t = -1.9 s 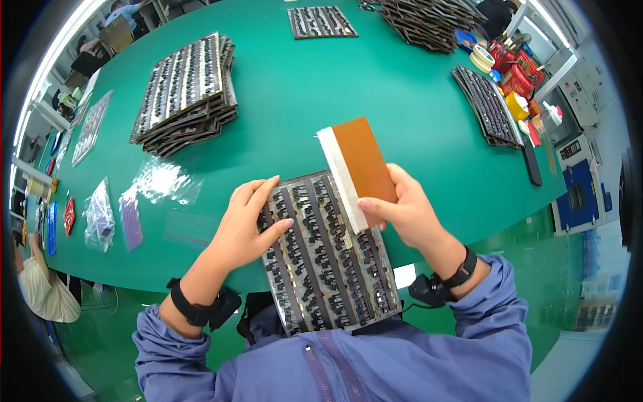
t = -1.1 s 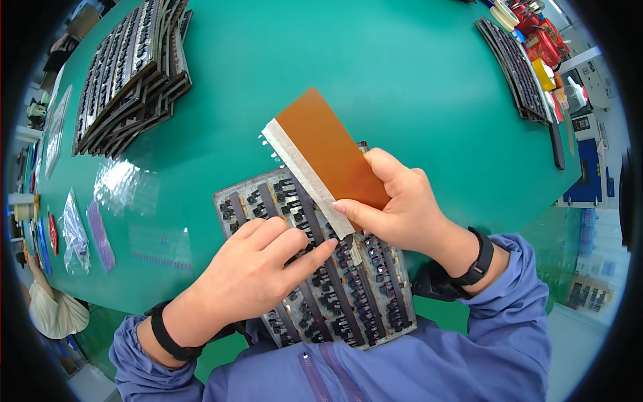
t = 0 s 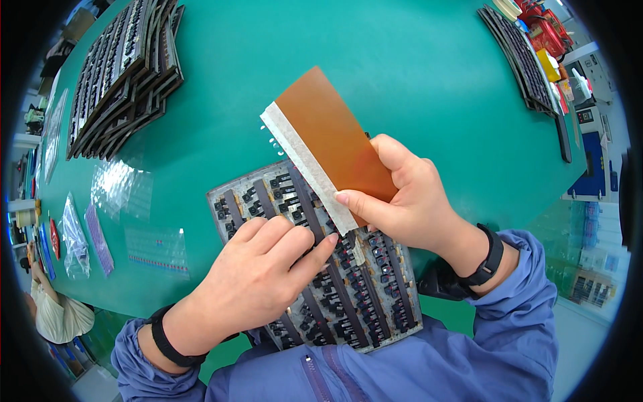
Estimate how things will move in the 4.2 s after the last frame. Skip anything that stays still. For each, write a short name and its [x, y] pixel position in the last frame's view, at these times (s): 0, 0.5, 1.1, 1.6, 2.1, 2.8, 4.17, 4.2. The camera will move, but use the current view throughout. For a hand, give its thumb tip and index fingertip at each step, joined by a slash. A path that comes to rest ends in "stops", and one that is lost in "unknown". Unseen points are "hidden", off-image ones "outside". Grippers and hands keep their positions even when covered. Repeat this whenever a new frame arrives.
orange card with white taped edge: [327, 149] [332, 143] [336, 137] [328, 136] [347, 126] [322, 128] [355, 97] [358, 101]
left hand: [301, 272]/[328, 240] [300, 259]/[330, 233] [301, 245]/[326, 219] [301, 242]/[313, 211] [299, 231]/[313, 203] [302, 232]/[315, 199] [338, 357]/[358, 332] [339, 356]/[358, 333]
right hand: [342, 196]/[354, 169] [345, 187]/[356, 162] [346, 176]/[352, 155] [336, 177]/[342, 153] [354, 153]/[355, 134] [334, 167]/[339, 145] [363, 114]/[357, 106] [366, 113]/[359, 106]

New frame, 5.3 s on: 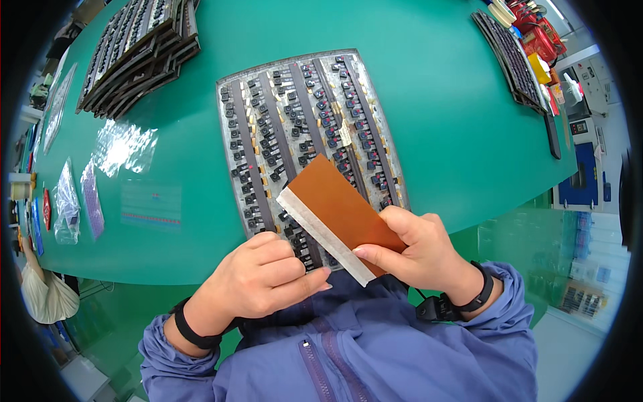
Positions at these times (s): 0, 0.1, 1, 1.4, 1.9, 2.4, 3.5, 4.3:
orange card with white taped edge: [339, 218] [337, 219] [351, 206] [348, 203] [346, 201] [349, 198] [380, 198] [376, 200]
left hand: [316, 282]/[326, 275] [317, 286]/[328, 274] [316, 275]/[327, 262] [315, 272]/[327, 254] [316, 266]/[328, 247] [309, 252]/[323, 232] [329, 242]/[338, 232] [336, 251]/[348, 234]
right hand: [358, 251]/[372, 235] [357, 253]/[372, 236] [366, 239]/[377, 226] [365, 237]/[376, 224] [363, 236]/[372, 222] [362, 232]/[376, 222] [400, 225]/[403, 209] [397, 227]/[400, 214]

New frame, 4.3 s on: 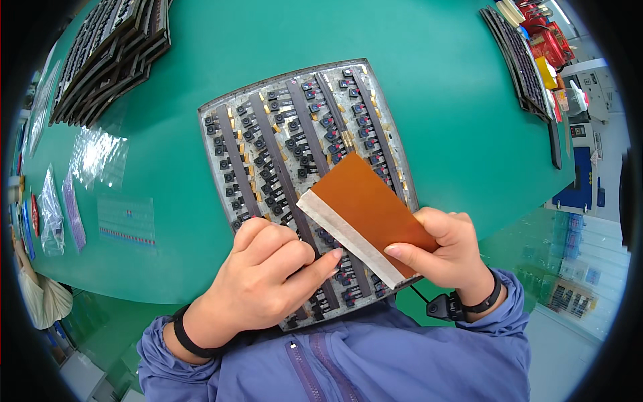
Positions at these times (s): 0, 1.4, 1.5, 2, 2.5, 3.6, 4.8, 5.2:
orange card with white taped edge: [365, 219] [367, 201] [367, 203] [364, 202] [362, 201] [365, 195] [365, 185] [364, 188]
left hand: [320, 272]/[333, 257] [309, 248]/[322, 231] [308, 251]/[325, 231] [312, 245]/[321, 226] [304, 237]/[312, 217] [277, 235]/[312, 206] [272, 229]/[297, 194] [275, 225]/[301, 189]
right hand: [387, 250]/[391, 236] [392, 232]/[395, 220] [389, 234]/[394, 223] [386, 234]/[391, 221] [382, 233]/[391, 222] [388, 222]/[394, 213] [388, 215]/[391, 202] [386, 217]/[390, 204]

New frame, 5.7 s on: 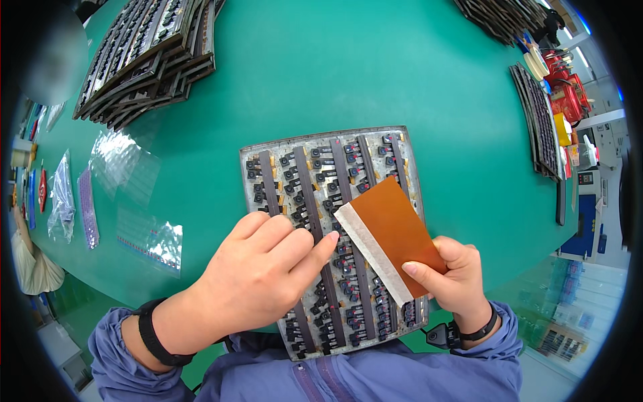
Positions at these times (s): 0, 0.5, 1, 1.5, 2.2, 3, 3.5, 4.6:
orange card with white taped edge: [390, 239] [389, 240] [391, 237] [390, 234] [442, 208] [197, 238] [193, 233] [193, 233]
left hand: [302, 265]/[324, 240] [304, 259]/[330, 234] [308, 255]/[333, 234] [308, 251]/[335, 229] [302, 252]/[307, 196] [209, 286]/[159, 239] unknown
right hand: [403, 268]/[407, 255] [405, 266]/[407, 255] [406, 259]/[404, 248] [405, 255]/[402, 245] [454, 221]/[446, 190] [208, 271]/[223, 249] [204, 261]/[210, 240] [202, 260]/[211, 243]

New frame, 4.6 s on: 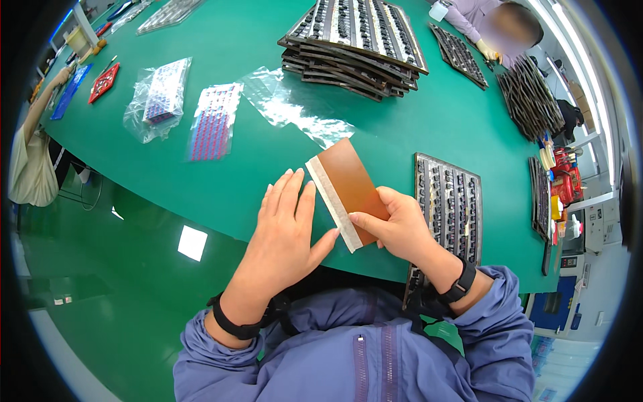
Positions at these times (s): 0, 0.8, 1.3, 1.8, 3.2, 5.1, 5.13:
orange card with white taped edge: [348, 194] [339, 189] [332, 227] [368, 354] [450, 162] [451, 157] [451, 157]
clear film sheet for small stickers: [323, 191] [323, 191] [337, 200] [351, 209] [358, 136] stops
left hand: [327, 230]/[310, 182] [344, 283]/[341, 240] [283, 200]/[289, 164] [310, 178]/[313, 176] [412, 217]/[434, 209] [422, 201]/[436, 188] [422, 199]/[437, 186]
right hand: [352, 217]/[357, 207] [346, 210]/[358, 205] [358, 255]/[374, 245] [408, 321]/[409, 315] [451, 190]/[453, 178] [452, 179]/[457, 180] [451, 179]/[457, 180]

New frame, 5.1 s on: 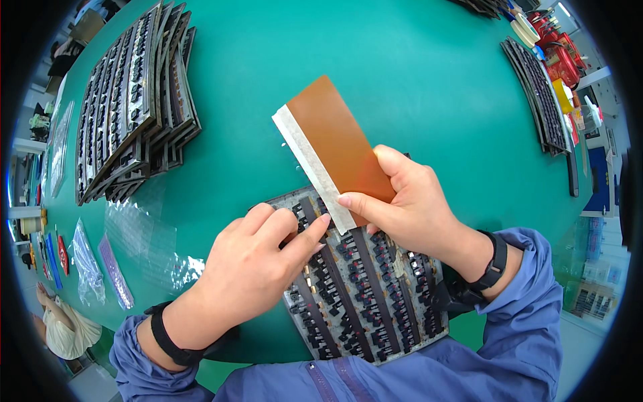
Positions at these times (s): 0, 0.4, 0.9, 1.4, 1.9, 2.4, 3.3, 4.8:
orange card with white taped edge: [332, 153] [338, 149] [337, 153] [340, 153] [339, 152] [337, 147] [415, 217] [365, 297]
grey tray of small black components: [357, 273] [357, 273] [357, 273] [357, 273] [357, 273] [357, 273] [358, 267] [362, 252]
left hand: [308, 251]/[321, 222] [308, 249]/[321, 220] [304, 242]/[313, 214] [307, 243]/[318, 213] [308, 246]/[316, 218] [310, 243]/[322, 212] [348, 360]/[351, 333] [345, 350]/[362, 343]
right hand: [344, 196]/[362, 184] [347, 191]/[362, 181] [349, 192]/[362, 184] [351, 193]/[361, 182] [351, 193]/[362, 183] [348, 189]/[359, 178] [440, 264]/[433, 195] [387, 322]/[401, 311]

